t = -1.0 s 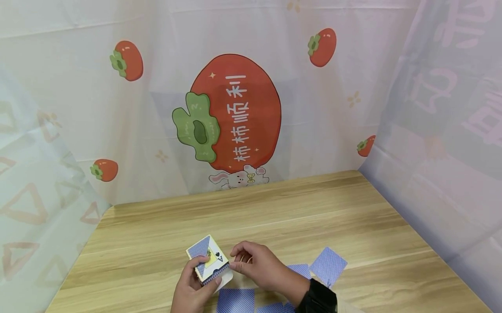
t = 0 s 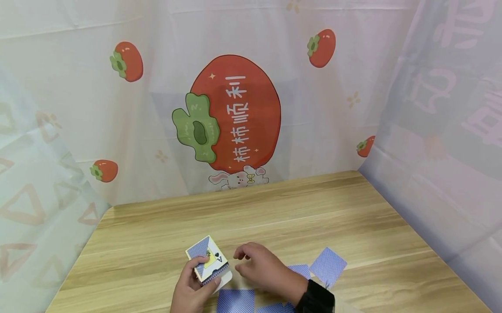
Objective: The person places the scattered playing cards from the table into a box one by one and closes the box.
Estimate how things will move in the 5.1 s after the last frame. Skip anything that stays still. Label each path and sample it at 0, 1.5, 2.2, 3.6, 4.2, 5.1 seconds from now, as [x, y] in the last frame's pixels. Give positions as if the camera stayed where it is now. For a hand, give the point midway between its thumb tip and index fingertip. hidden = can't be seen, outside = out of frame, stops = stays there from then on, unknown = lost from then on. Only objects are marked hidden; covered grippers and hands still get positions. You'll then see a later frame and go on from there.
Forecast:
right hand: [230, 267] outside outside outside [230, 312] [226, 312]

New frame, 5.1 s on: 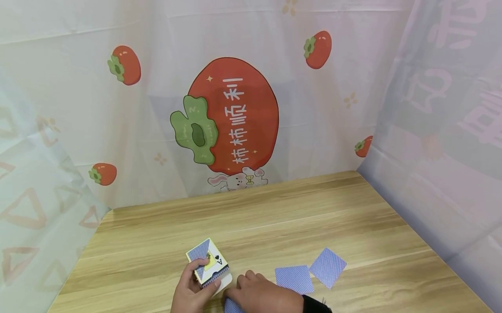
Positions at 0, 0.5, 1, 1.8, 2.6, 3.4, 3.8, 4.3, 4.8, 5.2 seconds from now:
blue-backed playing card: [233, 307] [229, 311] [231, 308] [234, 301] [232, 289] [225, 289] [225, 289] [225, 288] [220, 284] [217, 281]
right hand: outside outside outside [220, 293] [224, 274] [223, 272] [224, 270] [223, 269] [214, 280] [214, 278]

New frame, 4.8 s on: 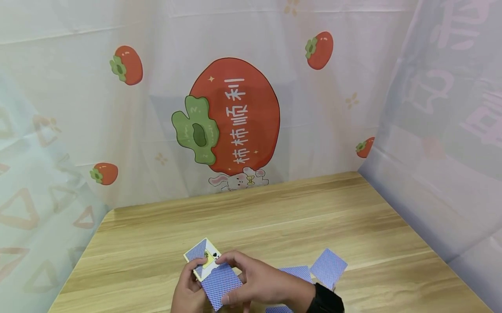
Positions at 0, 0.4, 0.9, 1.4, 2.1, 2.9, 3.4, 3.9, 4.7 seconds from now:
blue-backed playing card: [297, 274] [297, 274] [297, 274] [297, 274] [292, 282] [288, 283] [269, 279] [255, 276] [251, 289]
right hand: [215, 280] [215, 278] [222, 263] [231, 255] [271, 271] [268, 277] [253, 274] [244, 278] [243, 291]

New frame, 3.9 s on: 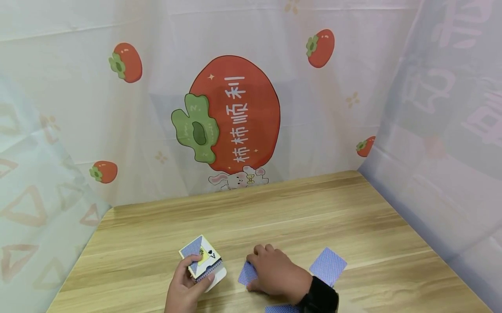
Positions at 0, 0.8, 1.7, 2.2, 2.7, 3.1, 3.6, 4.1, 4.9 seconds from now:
blue-backed playing card: [255, 276] [251, 288] [242, 300] [234, 308] [232, 309] [227, 297] [228, 286] [228, 291] [224, 286]
right hand: [243, 277] [243, 289] [230, 306] outside outside [220, 290] [221, 276] [221, 280] [220, 275]

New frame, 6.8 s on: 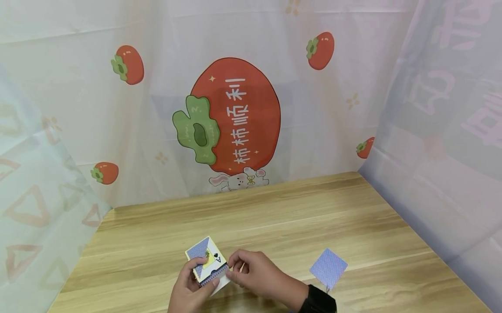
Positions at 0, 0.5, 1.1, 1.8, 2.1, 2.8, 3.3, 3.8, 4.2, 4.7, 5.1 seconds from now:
playing card box with ace design: [207, 260] [196, 256] [191, 254] [192, 254] stops
blue-backed playing card: hidden hidden hidden hidden [238, 298] [255, 263] [263, 262] [263, 264] [260, 266] [251, 276] [247, 288]
left hand: [209, 271] [200, 266] [194, 263] [195, 264] stops
right hand: [221, 275] [213, 296] unknown

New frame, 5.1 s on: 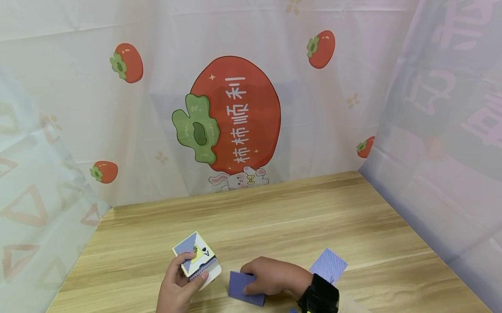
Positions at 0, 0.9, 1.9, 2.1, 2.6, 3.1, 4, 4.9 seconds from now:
playing card box with ace design: [195, 256] [197, 256] [199, 256] [199, 256] [197, 255] [207, 260] stops
blue-backed playing card: [246, 288] [233, 295] [226, 283] [221, 284] [214, 279] [214, 277] hidden hidden
left hand: [198, 265] [199, 265] [201, 269] [202, 269] [201, 269] [210, 271] stops
right hand: [239, 292] [227, 290] [224, 275] [220, 276] [218, 274] [223, 266] [238, 265] [316, 265]

